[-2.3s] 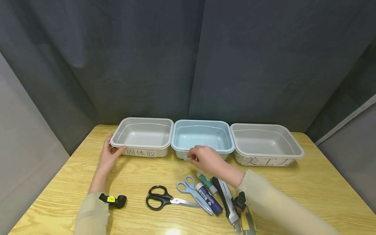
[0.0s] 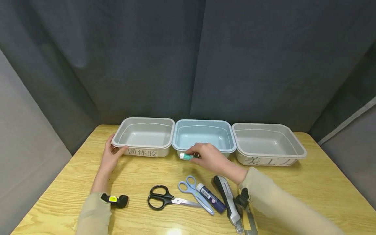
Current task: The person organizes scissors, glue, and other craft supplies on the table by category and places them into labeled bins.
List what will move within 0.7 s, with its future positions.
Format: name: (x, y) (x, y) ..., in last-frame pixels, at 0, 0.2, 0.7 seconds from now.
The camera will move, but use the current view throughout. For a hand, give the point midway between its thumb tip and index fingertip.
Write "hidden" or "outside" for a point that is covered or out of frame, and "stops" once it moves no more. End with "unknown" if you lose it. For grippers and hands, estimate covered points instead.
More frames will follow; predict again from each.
green glue stick: (189, 157) (186, 153) (177, 146)
right hand: (193, 157) (191, 152) (181, 145)

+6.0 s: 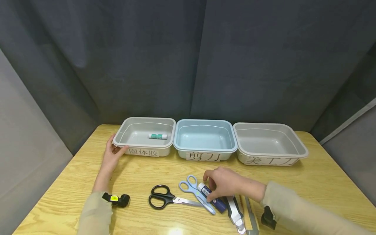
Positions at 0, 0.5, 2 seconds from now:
large dark blue glue stick: (212, 198) (211, 194) (190, 158)
right hand: (211, 188) (209, 186) (192, 157)

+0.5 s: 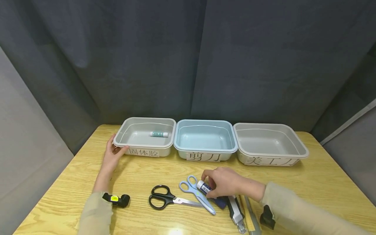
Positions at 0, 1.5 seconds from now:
large dark blue glue stick: (211, 195) (191, 158)
right hand: (209, 186) (192, 158)

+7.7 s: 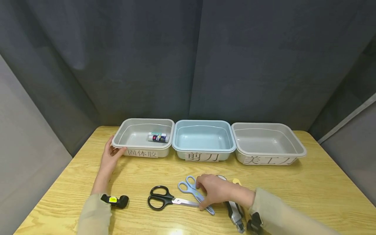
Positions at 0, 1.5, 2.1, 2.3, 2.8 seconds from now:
light blue scissors: (196, 193) (195, 167) (201, 145) (202, 138) (202, 136)
right hand: (204, 195) (207, 169) (213, 146) (213, 140) (213, 137)

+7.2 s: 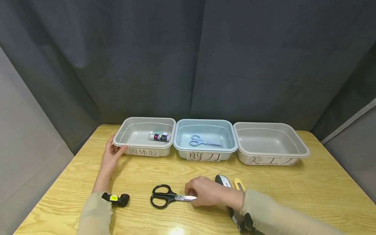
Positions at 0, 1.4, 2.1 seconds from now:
black-handled scissors: (175, 197) (184, 186) (192, 159)
right hand: (195, 198) (204, 184) (211, 159)

